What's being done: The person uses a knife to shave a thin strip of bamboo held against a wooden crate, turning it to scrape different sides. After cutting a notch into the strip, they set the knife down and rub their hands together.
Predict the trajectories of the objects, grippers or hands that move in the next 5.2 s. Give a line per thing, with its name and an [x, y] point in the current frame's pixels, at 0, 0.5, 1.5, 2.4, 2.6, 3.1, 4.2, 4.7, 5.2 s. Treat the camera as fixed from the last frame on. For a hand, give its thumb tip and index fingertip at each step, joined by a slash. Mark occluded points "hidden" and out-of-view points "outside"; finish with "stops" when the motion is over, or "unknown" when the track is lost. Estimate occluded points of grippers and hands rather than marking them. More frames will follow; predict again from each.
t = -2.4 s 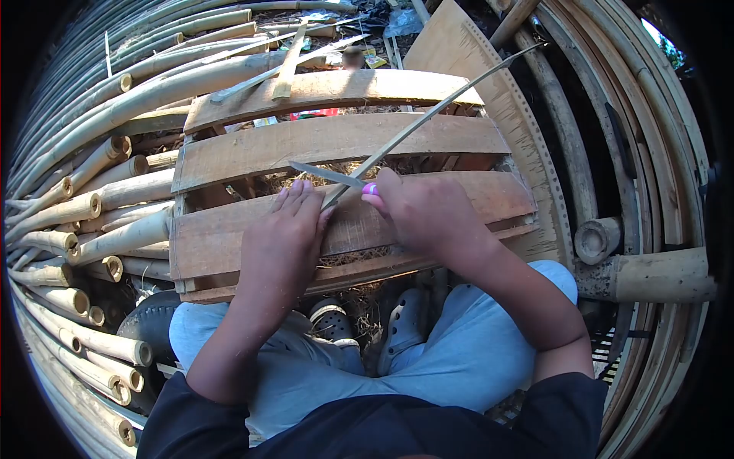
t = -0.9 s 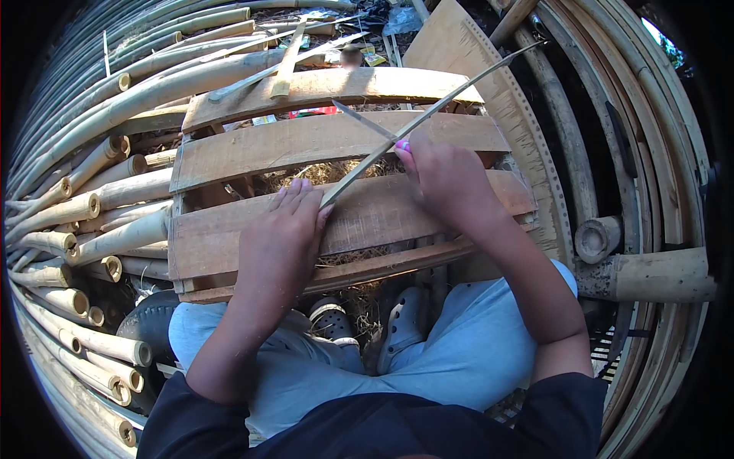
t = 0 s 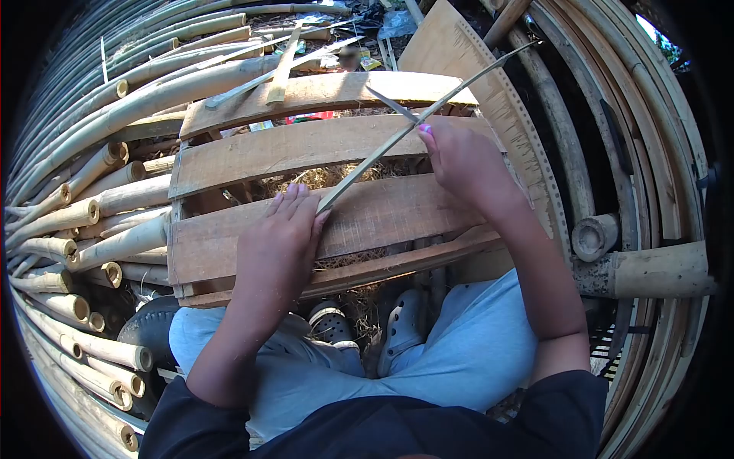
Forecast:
knife with pink handle: [407, 115] [380, 146] [431, 97] [362, 168] [351, 179] [339, 183] [363, 161] [395, 128] [367, 166]
long thin bamboo strip: [416, 123] [425, 117] [424, 119] [420, 119] [416, 119] [418, 126] [418, 125] [419, 124] [433, 126]
left hand: [323, 214]/[312, 199] [321, 214]/[316, 195] [322, 214]/[316, 195] [320, 213]/[315, 194] [317, 212]/[312, 197] [322, 220]/[319, 207] [324, 220]/[321, 208] [323, 220]/[316, 211] [329, 229]/[321, 216]
right hand: [424, 133]/[438, 141] [412, 142]/[425, 150] [438, 111]/[453, 122] [380, 178]/[399, 177] [370, 192]/[396, 192] [356, 202]/[380, 198] [379, 177]/[400, 177] [416, 139]/[433, 148] [390, 171]/[410, 183]

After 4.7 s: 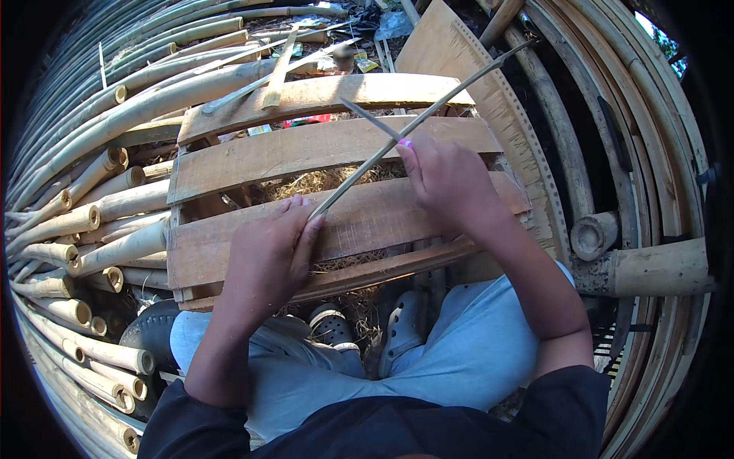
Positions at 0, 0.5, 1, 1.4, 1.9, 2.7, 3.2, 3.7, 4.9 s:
knife with pink handle: [389, 131] [361, 169] [366, 185] [373, 170] [399, 140] [356, 198] [383, 162] [410, 133] [421, 122]
long thin bamboo strip: [412, 126] [427, 127] [425, 132] [425, 132] [420, 134] [417, 137] [416, 137] [417, 136] [419, 127]
left hand: [318, 224]/[311, 214] [324, 232]/[316, 220] [330, 234]/[322, 219] stops
right hand: [410, 142]/[427, 150] [383, 174]/[405, 186] [397, 170]/[408, 197] [409, 153]/[423, 183] [423, 140]/[433, 166] [392, 179]/[407, 200] [421, 149]/[432, 174] [435, 129]/[441, 150] [446, 117]/[455, 132]

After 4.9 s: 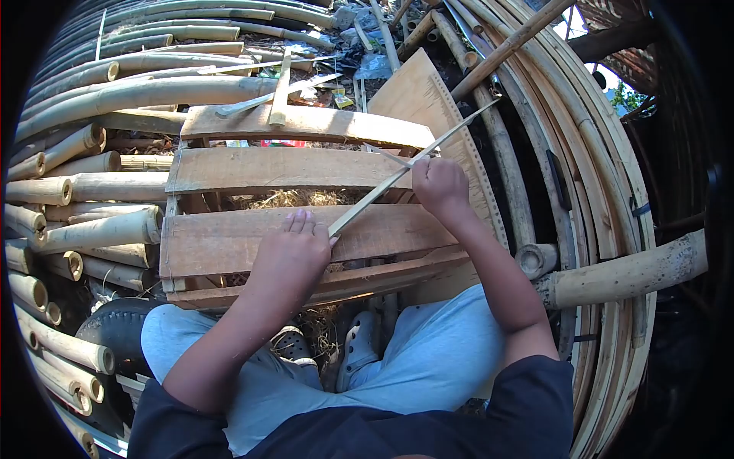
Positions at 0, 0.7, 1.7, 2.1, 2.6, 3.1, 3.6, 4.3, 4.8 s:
knife with pink handle: [401, 161] [435, 134] [433, 139] [452, 135] [473, 127] [381, 183] [388, 165] [343, 210] [393, 163]
left hand: [329, 243]/[313, 233] [329, 244]/[315, 234] [329, 244]/[313, 234] [328, 243]/[313, 233] [328, 242]/[313, 231] [323, 229]/[310, 232] [324, 227]/[310, 231] [326, 229]/[319, 235] [324, 235]/[322, 228]
right hand: [423, 158]/[426, 172] [449, 136]/[450, 150] [445, 143]/[448, 157] [467, 139]/[467, 152] [487, 130]/[483, 147] [414, 174]/[414, 197] [403, 172]/[402, 195] [376, 195]/[383, 218] [411, 169]/[412, 193]

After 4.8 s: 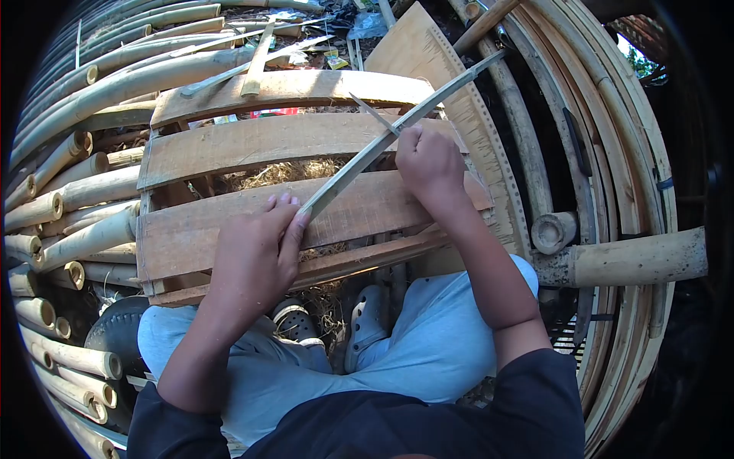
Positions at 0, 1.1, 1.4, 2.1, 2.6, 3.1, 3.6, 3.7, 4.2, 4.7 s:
knife with pink handle: [387, 124] [361, 158] [382, 130] [419, 107] [330, 192] [407, 110] [378, 132] [338, 180] [400, 110] [410, 108]
right hand: [408, 130]/[411, 157] [402, 144]/[409, 171] [407, 129]/[414, 156] [438, 112]/[440, 134] [368, 167]/[379, 190] [420, 118]/[423, 144] [401, 131]/[408, 157] [366, 175]/[381, 198] [424, 112]/[426, 137] [429, 114]/[435, 138]

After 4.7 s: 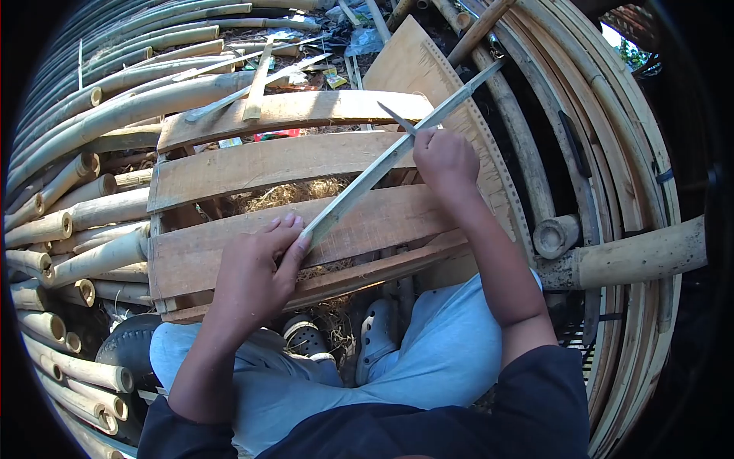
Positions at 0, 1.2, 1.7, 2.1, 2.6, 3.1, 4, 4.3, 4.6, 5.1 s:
knife with pink handle: [406, 125] [409, 134] [470, 104] [433, 116] [344, 195] [423, 151] [430, 134] [424, 137] [386, 212] [350, 237]
long thin bamboo strip: [399, 147] [395, 148] [395, 149] [394, 147] [397, 150] [395, 142] [420, 168] [419, 165] [420, 169] [409, 164]
left hand: [302, 240]/[301, 225] [300, 239]/[298, 227] [300, 242]/[300, 225] [301, 243]/[301, 226] [305, 240]/[306, 225] [304, 236]/[304, 218] [337, 272]/[353, 228] [339, 263]/[352, 229] [335, 267]/[353, 235] [319, 255]/[337, 224]
right hand: [424, 130]/[432, 152] [430, 130]/[436, 146] [483, 113]/[482, 132] [449, 122]/[451, 143] [376, 185]/[386, 204] [427, 151]/[433, 186] [425, 152]/[429, 180] [417, 149]/[426, 179] [407, 196]/[407, 237] [378, 226]/[385, 249]

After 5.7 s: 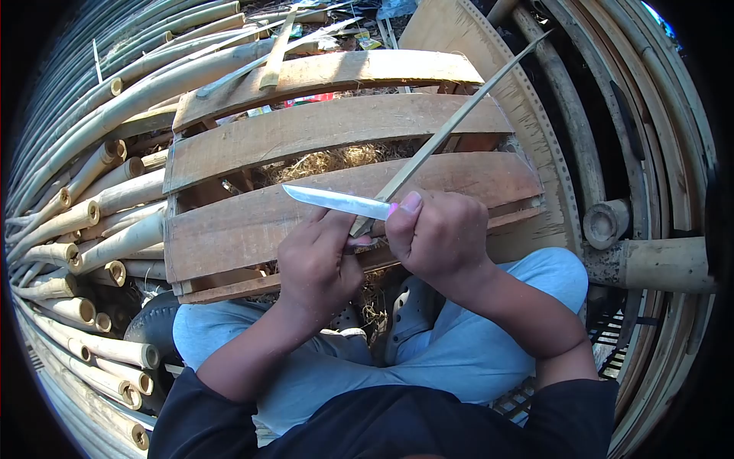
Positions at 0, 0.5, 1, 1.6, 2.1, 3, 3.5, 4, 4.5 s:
knife with pink handle: [369, 208] [374, 209] [385, 191] [381, 191] [374, 192] [409, 147] [404, 143] [412, 144] [396, 147]
left hand: [342, 238]/[356, 207] [334, 241]/[358, 201] [336, 240]/[358, 203] [334, 236]/[354, 200] [331, 237]/[350, 201] [321, 238]/[348, 200] [328, 233]/[350, 197] [330, 227]/[348, 196] [325, 235]/[346, 201]
right hand: [401, 198]/[418, 225] [407, 198]/[421, 228] [431, 175]/[440, 213] [416, 182]/[432, 216] [419, 166]/[433, 200] [430, 154]/[439, 182] [436, 141]/[446, 175] [442, 139]/[446, 166] [431, 140]/[439, 169]

